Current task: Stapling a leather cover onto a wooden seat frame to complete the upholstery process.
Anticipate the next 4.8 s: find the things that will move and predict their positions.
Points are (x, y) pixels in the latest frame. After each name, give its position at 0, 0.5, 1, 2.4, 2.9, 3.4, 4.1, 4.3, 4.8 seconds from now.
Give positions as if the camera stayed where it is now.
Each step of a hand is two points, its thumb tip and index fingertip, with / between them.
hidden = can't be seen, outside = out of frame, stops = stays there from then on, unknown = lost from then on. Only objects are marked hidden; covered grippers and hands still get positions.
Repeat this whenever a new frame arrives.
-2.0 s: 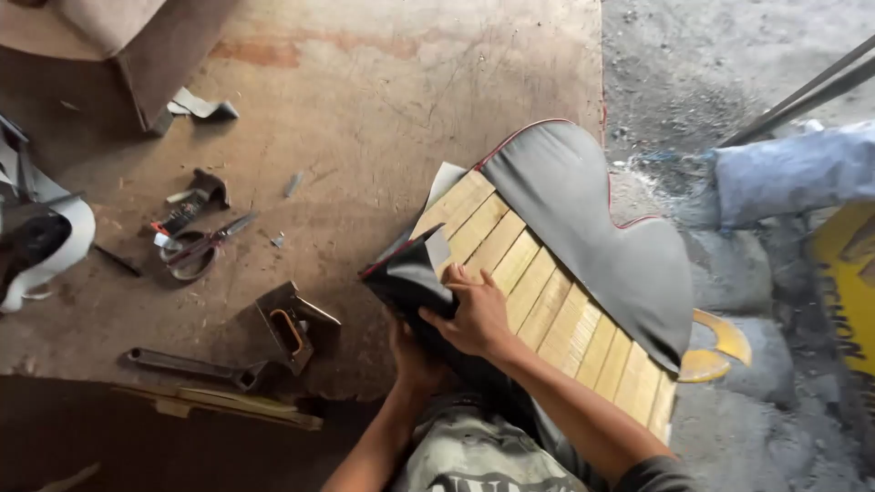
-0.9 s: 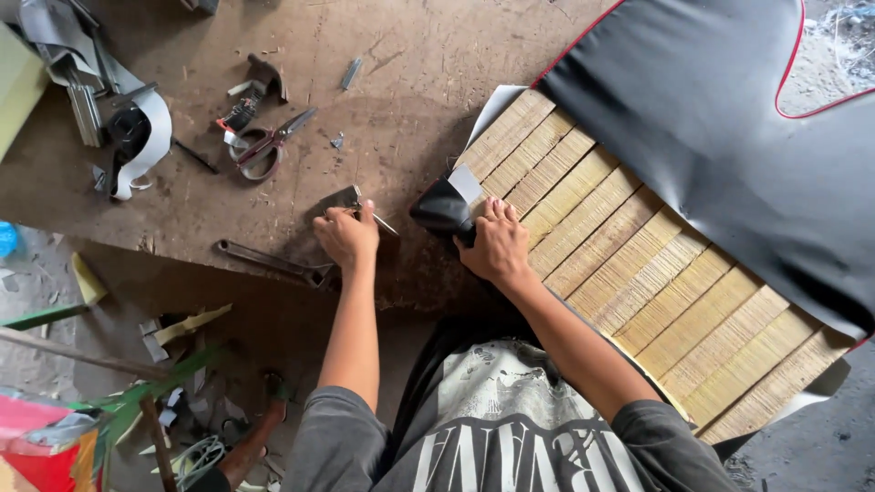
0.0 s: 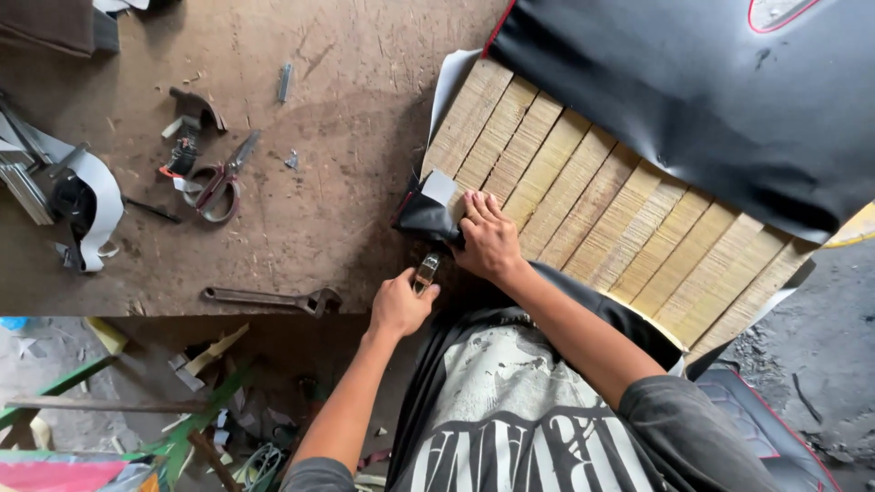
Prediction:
wooden seat with black red-trimmed leather cover: (643, 171) (643, 171) (657, 176) (796, 137) outside outside (679, 105) (610, 109) (615, 91)
metal staple gun: (425, 273) (426, 278) (407, 265) (382, 345) hidden hidden hidden hidden hidden
left hand: (435, 290)/(424, 289) (438, 295)/(423, 290) (426, 277)/(414, 278) (398, 136)/(368, 4) unknown
right hand: (446, 242)/(462, 222) (444, 239)/(461, 221) (444, 241)/(461, 217) outside unknown

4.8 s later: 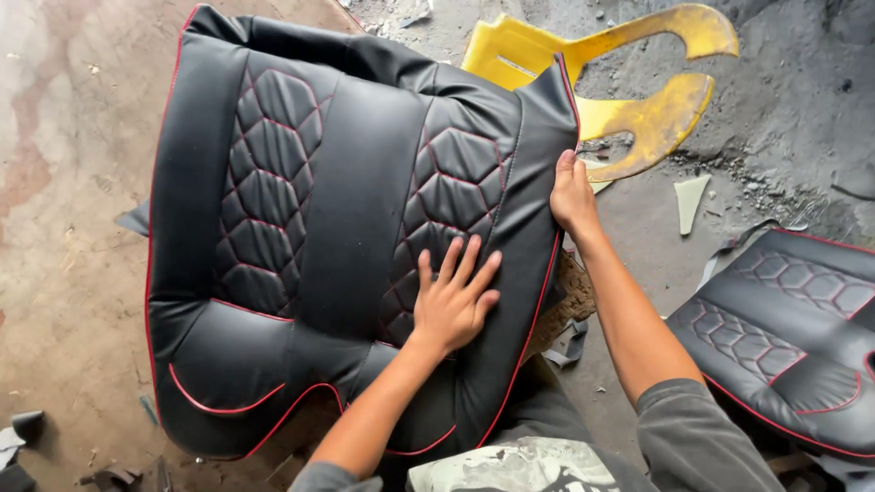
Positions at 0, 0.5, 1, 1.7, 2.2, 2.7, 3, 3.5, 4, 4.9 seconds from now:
wooden seat with black red-trimmed leather cover: (355, 239) (355, 228) (345, 236) (353, 217) (361, 215) (357, 207) (351, 211) (353, 214) (352, 219) (360, 231)
left hand: (498, 295)/(500, 256) (531, 177)/(528, 141) (524, 180)/(524, 142) (525, 123)/(518, 97) (501, 112)/(499, 100) (497, 132)/(507, 116) (502, 125)/(511, 110) (506, 122)/(515, 102) (506, 105)/(509, 90) (518, 130)/(504, 108)
right hand: (569, 147)/(568, 161) (465, 357)/(497, 279) (508, 257)/(542, 222) (529, 144)/(540, 98) (531, 141)/(542, 120) (544, 131)/(546, 119) (544, 126)/(543, 127) (550, 117)/(547, 118) (552, 123)/(554, 124) (520, 123)/(515, 118)

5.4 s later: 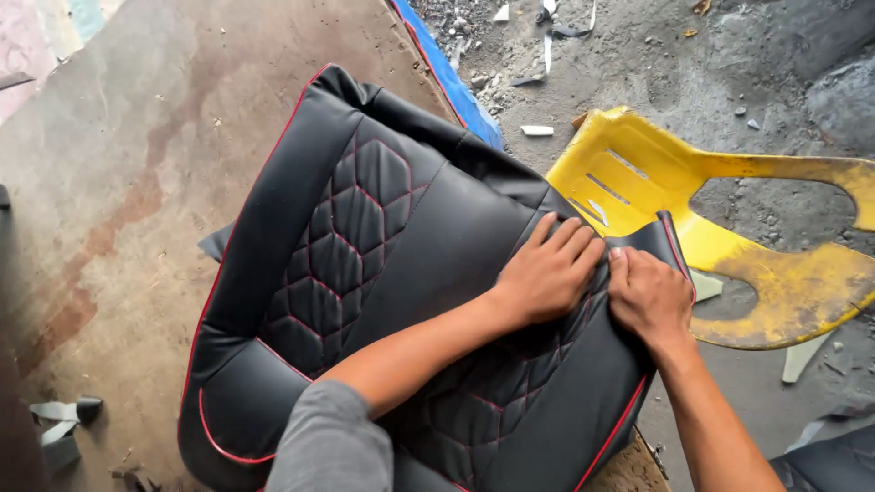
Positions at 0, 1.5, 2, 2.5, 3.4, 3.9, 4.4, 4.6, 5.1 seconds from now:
wooden seat with black red-trimmed leather cover: (417, 307) (382, 350) (385, 350) (381, 361) (410, 310) (404, 304) (397, 311) (403, 306) (404, 303)
left hand: (590, 267)/(598, 245) outside outside/(515, 462) outside/(574, 432) (625, 343)/(634, 270) (614, 313)/(612, 303) (600, 320)/(612, 314) (603, 319)/(614, 314) (604, 317)/(619, 306)
right hand: (614, 254)/(621, 274) (622, 258)/(643, 301) (627, 253)/(647, 293) (631, 288)/(636, 308) (621, 335)/(640, 293) (610, 336)/(630, 317) (641, 354)/(636, 331) (655, 351)/(642, 336) (667, 346)/(657, 336)

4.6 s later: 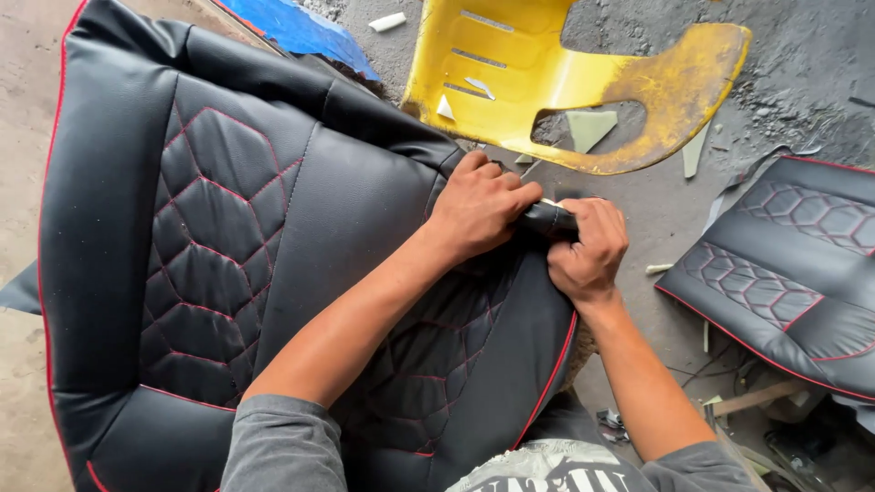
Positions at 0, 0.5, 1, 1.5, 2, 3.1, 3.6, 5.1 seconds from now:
wooden seat with black red-trimmed leather cover: (301, 294) (301, 289) (304, 294) (332, 305) (335, 329) outside outside (290, 402)
left hand: (514, 209)/(522, 199) (515, 206)/(526, 188) (536, 189)/(520, 162) (329, 367)/(323, 360) (311, 469)/(327, 471) outside outside outside
right hand: (573, 219)/(556, 210) (582, 209)/(569, 203) (541, 207)/(539, 206) (540, 215)/(549, 216) (555, 213)/(565, 220) outside outside outside/(409, 491)

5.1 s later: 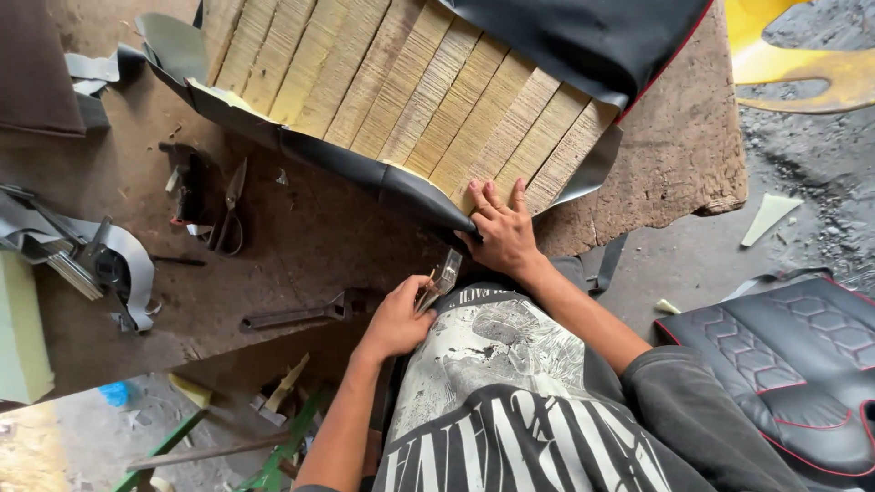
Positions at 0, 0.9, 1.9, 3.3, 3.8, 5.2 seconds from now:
wooden seat with black red-trimmed leather cover: (458, 61) (459, 52) (463, 15) (583, 13) (569, 98) (624, 6)
metal staple gun: (439, 283) (435, 279) (384, 265) (384, 265) (384, 265) hidden
left hand: (433, 315)/(433, 287) (445, 295)/(433, 291) (339, 200)/(345, 200) (262, 168)/(281, 143) (288, 107)/(275, 91) outside
right hand: (460, 231)/(474, 222) (459, 230)/(473, 218) outside/(737, 0) outside (726, 263)/(766, 229) (868, 61)/(827, 114)

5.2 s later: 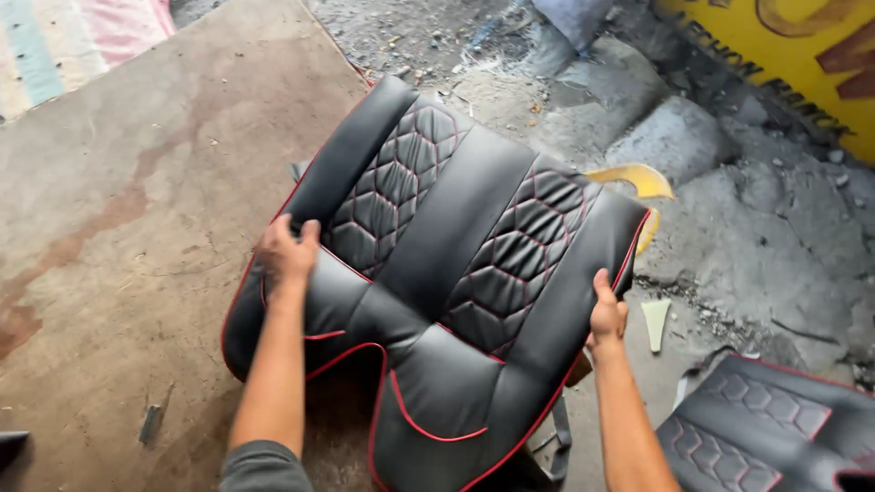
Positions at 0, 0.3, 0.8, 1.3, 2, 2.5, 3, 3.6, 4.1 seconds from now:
wooden seat with black red-trimmed leather cover: (431, 273) (410, 325) (401, 339) (418, 307) (475, 286) (471, 280) (460, 277) (482, 260) (472, 255)
left hand: (316, 227)/(295, 221) (438, 368)/(419, 330) (433, 389)/(417, 350) (540, 297)/(534, 272) (548, 277)/(533, 263) (546, 270)/(528, 265) (547, 261)/(537, 262) (556, 279)/(548, 273) (556, 286)/(551, 273)
right hand: (590, 264)/(600, 289) (547, 394)/(549, 406) (551, 430)/(541, 427) (553, 308)/(541, 316) (552, 275)/(541, 287) (551, 263)/(550, 271) (529, 290)/(530, 295) (559, 295)/(563, 287) (556, 292)/(567, 286)

